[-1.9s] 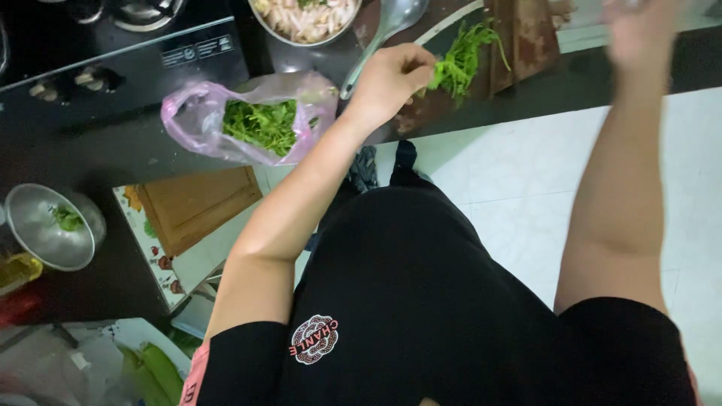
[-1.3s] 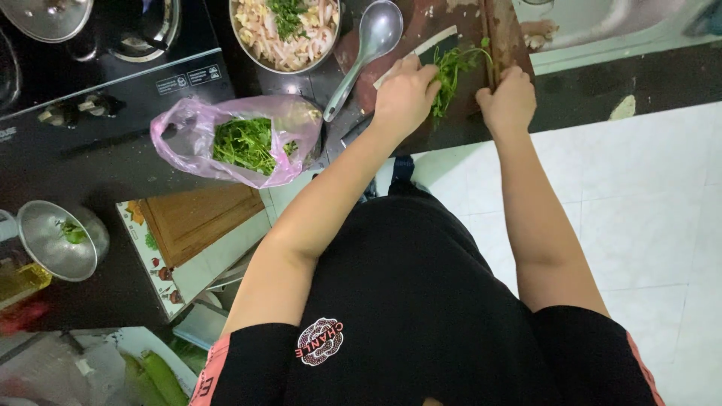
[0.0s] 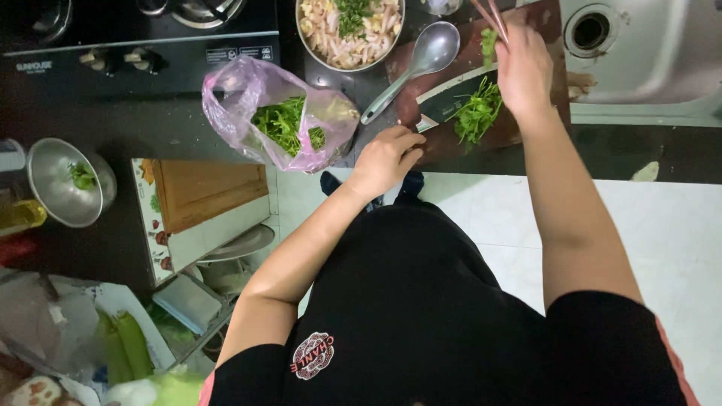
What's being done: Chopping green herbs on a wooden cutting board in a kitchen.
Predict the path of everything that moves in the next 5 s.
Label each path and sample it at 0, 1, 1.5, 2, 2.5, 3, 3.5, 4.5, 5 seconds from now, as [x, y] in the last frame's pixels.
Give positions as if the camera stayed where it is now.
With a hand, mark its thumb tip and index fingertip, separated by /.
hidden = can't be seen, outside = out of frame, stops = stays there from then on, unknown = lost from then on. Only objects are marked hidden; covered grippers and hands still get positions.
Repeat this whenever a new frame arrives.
small bunch of green herbs: [478, 113] [478, 113] [478, 113] [476, 94] [472, 95] [472, 93] [475, 95] [476, 83] [461, 100]
kitchen knife with black blade: [442, 101] [442, 101] [436, 98] [414, 108] [408, 120] [435, 131] [458, 126] [405, 124] [430, 135]
pair of wooden chopsticks: [491, 18] [460, 23] [469, 42] stops
left hand: [419, 154]/[420, 142] [388, 148]/[396, 122] [389, 146]/[400, 114] [381, 160]/[383, 130] [387, 166]/[382, 149] [406, 165]/[399, 148] [425, 156]/[414, 150] [378, 167]/[373, 156] [399, 167]/[390, 152]
right hand: [501, 50]/[507, 33] [462, 45]/[464, 41] [503, 96]/[512, 88] [477, 115]/[491, 90] [441, 120]/[485, 94] [476, 109]/[482, 105] [475, 119]/[480, 116] [465, 98]/[478, 80] [465, 109]/[467, 108]

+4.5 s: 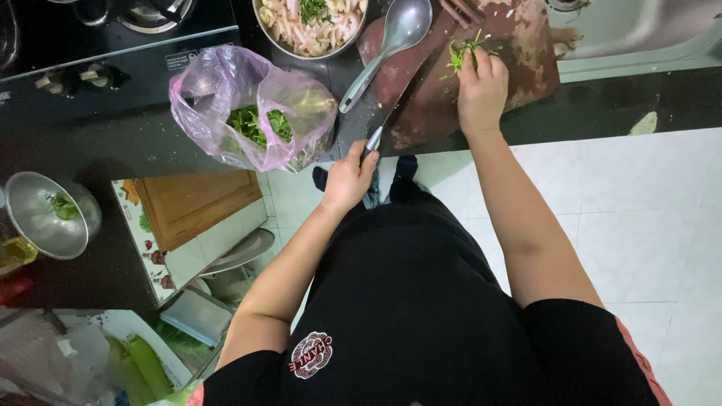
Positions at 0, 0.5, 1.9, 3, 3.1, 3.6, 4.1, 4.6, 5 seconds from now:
small bunch of green herbs: [465, 53] [452, 73] [449, 73] [448, 72] [448, 76] [448, 76] stops
kitchen knife with black blade: [397, 104] [424, 112] [441, 98] [441, 95] [438, 97] [438, 98] [442, 98] [447, 99] [446, 106]
left hand: [376, 154]/[369, 144] [397, 152]/[386, 138] [414, 137]/[402, 131] [416, 135]/[403, 129] [412, 136]/[399, 131] [413, 138]/[400, 132] [417, 138]/[404, 132] [422, 138]/[409, 130] [419, 145]/[406, 138]
right hand: [456, 73]/[467, 52] [457, 84]/[459, 82] [457, 94]/[459, 93] [460, 94]/[463, 94] [461, 93]/[464, 93] [463, 91]/[467, 92] [465, 95]/[467, 94] [470, 95]/[471, 94] [472, 93]/[475, 92]

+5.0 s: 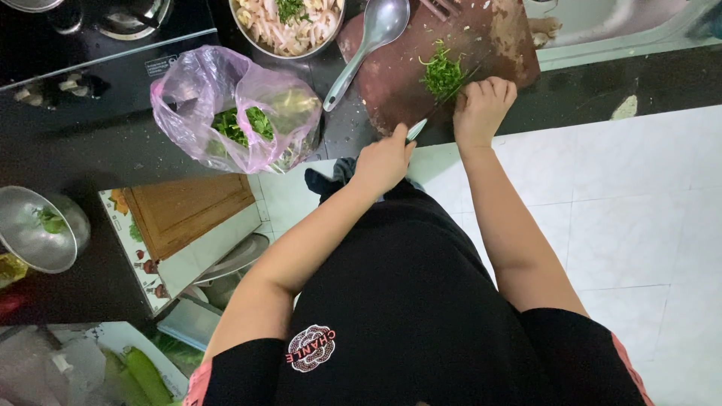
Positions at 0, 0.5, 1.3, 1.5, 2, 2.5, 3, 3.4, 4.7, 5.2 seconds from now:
small bunch of green herbs: [443, 74] [445, 80] [444, 81] [446, 81] [443, 82] [454, 81] stops
kitchen knife with black blade: [438, 107] [435, 105] [441, 116] [447, 108] [445, 110] [447, 118] stops
right hand: [463, 93]/[466, 93] [461, 97]/[464, 98] [470, 101]/[471, 99] [470, 105]/[471, 101] [469, 104]/[474, 104] [476, 104]/[479, 102] stops

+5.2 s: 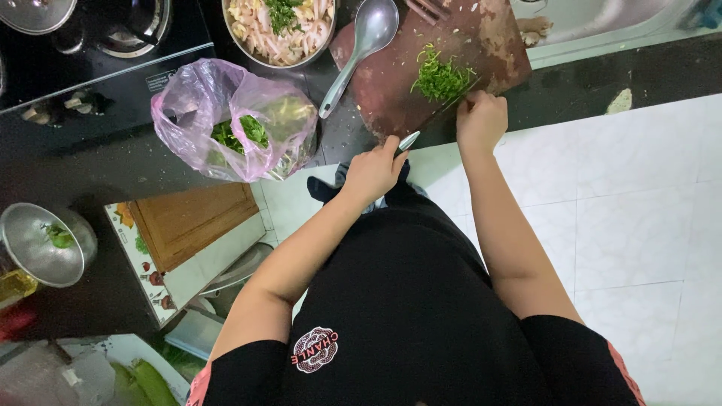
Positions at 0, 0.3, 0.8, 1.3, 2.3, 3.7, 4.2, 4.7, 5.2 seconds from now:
small bunch of green herbs: [441, 78] [440, 75] [438, 79] [320, 21] [251, 39] stops
kitchen knife with black blade: [432, 118] [413, 106] [408, 109] [307, 67] [260, 77] [376, 105] stops
pink plastic bag: [235, 122] [235, 122] [235, 122] [235, 122] [235, 122] [273, 121] [278, 122] [304, 121] [297, 124]
large bunch of green herbs: [238, 134] [238, 134] [238, 134] [238, 134] [238, 134] [289, 129] [290, 128] [286, 130] [293, 123]
left hand: [406, 152]/[393, 147] [395, 147]/[383, 139] [394, 147]/[384, 142] [328, 121]/[318, 115] [278, 135]/[277, 126] [288, 144]/[282, 122] [300, 153]/[285, 118] [286, 168]/[290, 166] [306, 141]/[310, 135]
right hand: [467, 101]/[468, 102] [457, 99]/[467, 85] [432, 97]/[455, 60] [348, 42]/outside [416, 36]/[409, 1] [334, 143]/[342, 144] [332, 134]/[334, 134] [337, 108]/[317, 103] [336, 154]/[333, 152]

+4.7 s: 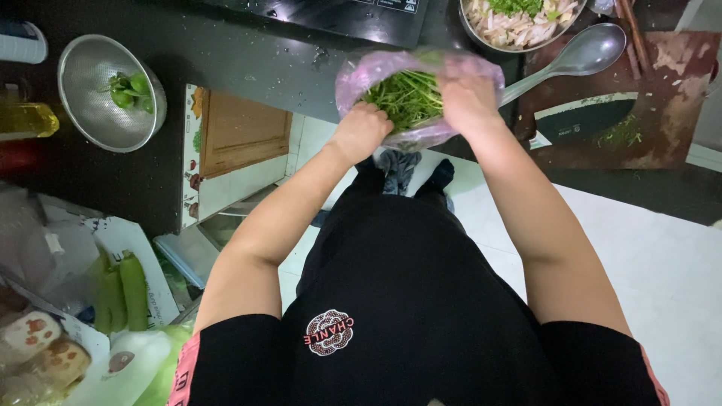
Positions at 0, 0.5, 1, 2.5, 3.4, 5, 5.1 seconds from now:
pink plastic bag: [417, 97] [420, 98] [428, 105] [429, 97] [394, 90] [424, 106] [415, 101]
large bunch of green herbs: [406, 98] [425, 96] [441, 123] [443, 87] [463, 86] [678, 146] [676, 150]
left hand: [379, 132]/[381, 133] [421, 118]/[425, 114] [426, 134]/[448, 96] [420, 107]/[434, 63] [389, 100]/[407, 74] [430, 150]/[436, 61] [415, 125]/[426, 67]
right hand: [454, 101]/[436, 87] [442, 144]/[437, 140] [469, 164]/[469, 163] [420, 128]/[467, 54] [471, 99]/[500, 46] outside outside

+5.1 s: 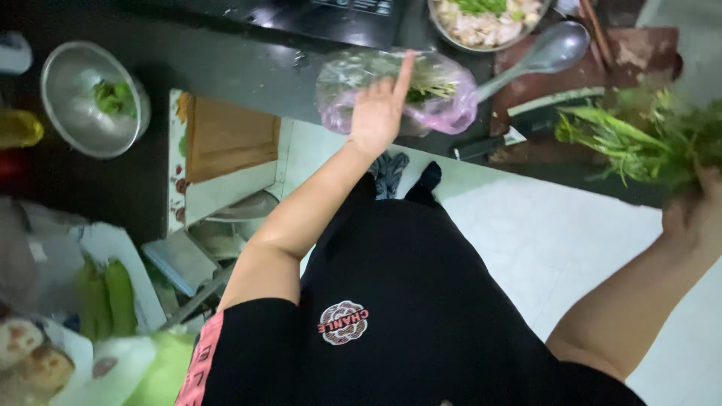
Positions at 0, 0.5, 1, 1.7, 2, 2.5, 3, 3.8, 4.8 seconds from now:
kitchen knife with black blade: [535, 120] [535, 120] [535, 120] [484, 123] [485, 122] [465, 120] [468, 116] [482, 106] [521, 109]
pink plastic bag: [395, 92] [204, 153] [36, 258] [117, 181] stops
large bunch of green herbs: [645, 135] [609, 138] [596, 160] [599, 138] [598, 107] [559, 98] [569, 96] [562, 89] [567, 88]
left hand: [396, 117]/[404, 58] [135, 176]/[142, 153] [5, 255]/outside [467, 163]/[487, 120] [466, 163]/[480, 127] [450, 171]/[457, 142] [455, 163]/[461, 134] [480, 147]/[474, 129] [531, 123]/[513, 116]
right hand: [702, 166]/[714, 148] [660, 165]/[657, 153] [642, 182]/[645, 171] [607, 164]/[661, 152] [598, 129]/[645, 122] [552, 124]/[590, 112] [585, 127]/[618, 103] [516, 116]/[584, 93] [534, 131]/[575, 101]

